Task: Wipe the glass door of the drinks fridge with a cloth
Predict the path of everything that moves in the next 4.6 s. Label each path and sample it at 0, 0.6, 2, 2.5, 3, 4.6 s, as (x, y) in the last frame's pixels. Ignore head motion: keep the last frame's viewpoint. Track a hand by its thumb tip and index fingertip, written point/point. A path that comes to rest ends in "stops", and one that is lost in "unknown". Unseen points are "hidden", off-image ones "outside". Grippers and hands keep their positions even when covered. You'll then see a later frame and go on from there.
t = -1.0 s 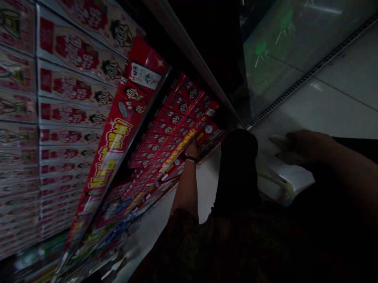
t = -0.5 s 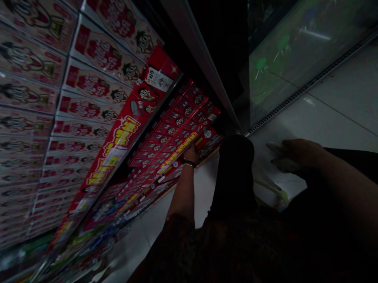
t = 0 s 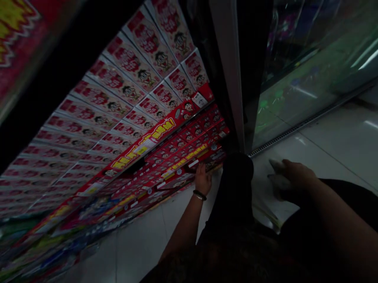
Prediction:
white polka-dot cloth: (279, 176) (265, 194) (297, 175) (301, 145) (293, 151) hidden
left hand: (210, 173)/(206, 163) (261, 187)/(261, 180) unknown
right hand: (278, 169)/(283, 168) (281, 189)/(281, 193) (323, 161)/(304, 162) (303, 138)/(292, 140) (303, 144)/(294, 147) unknown

